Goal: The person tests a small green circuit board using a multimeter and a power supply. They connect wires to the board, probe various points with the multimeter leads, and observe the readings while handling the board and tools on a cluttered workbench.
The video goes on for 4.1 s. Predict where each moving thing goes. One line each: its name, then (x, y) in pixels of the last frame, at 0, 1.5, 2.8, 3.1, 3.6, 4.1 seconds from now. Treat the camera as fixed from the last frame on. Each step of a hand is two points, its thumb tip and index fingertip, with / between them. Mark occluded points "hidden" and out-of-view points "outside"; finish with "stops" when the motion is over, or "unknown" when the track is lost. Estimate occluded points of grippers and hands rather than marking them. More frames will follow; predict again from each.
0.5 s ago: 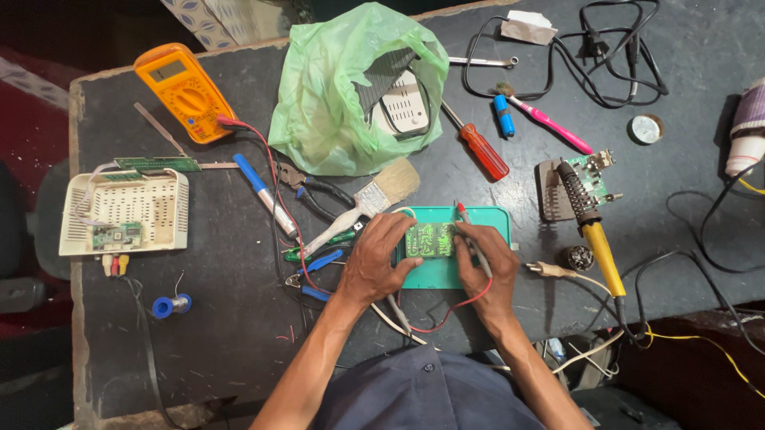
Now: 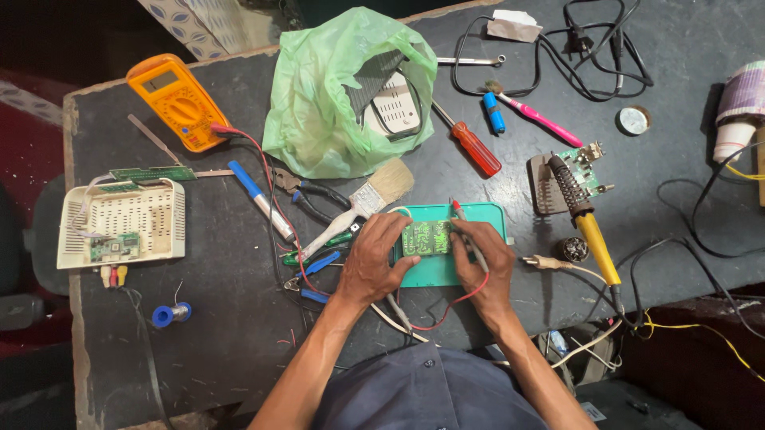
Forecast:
thin metal tweezers: (155, 140) (155, 140) (155, 140) (139, 134) (107, 123) (66, 108)
left hand: (416, 260)/(409, 221) (421, 253)/(408, 215) (170, 172)/(169, 165) (166, 151)/(137, 150) (164, 135)/(136, 132) (77, 137)/(71, 140)
right hand: (454, 236)/(454, 219) (463, 237)/(463, 218) (495, 243)/(490, 222) (491, 283)/(490, 268) (466, 363)/(463, 342) (478, 365)/(473, 340)

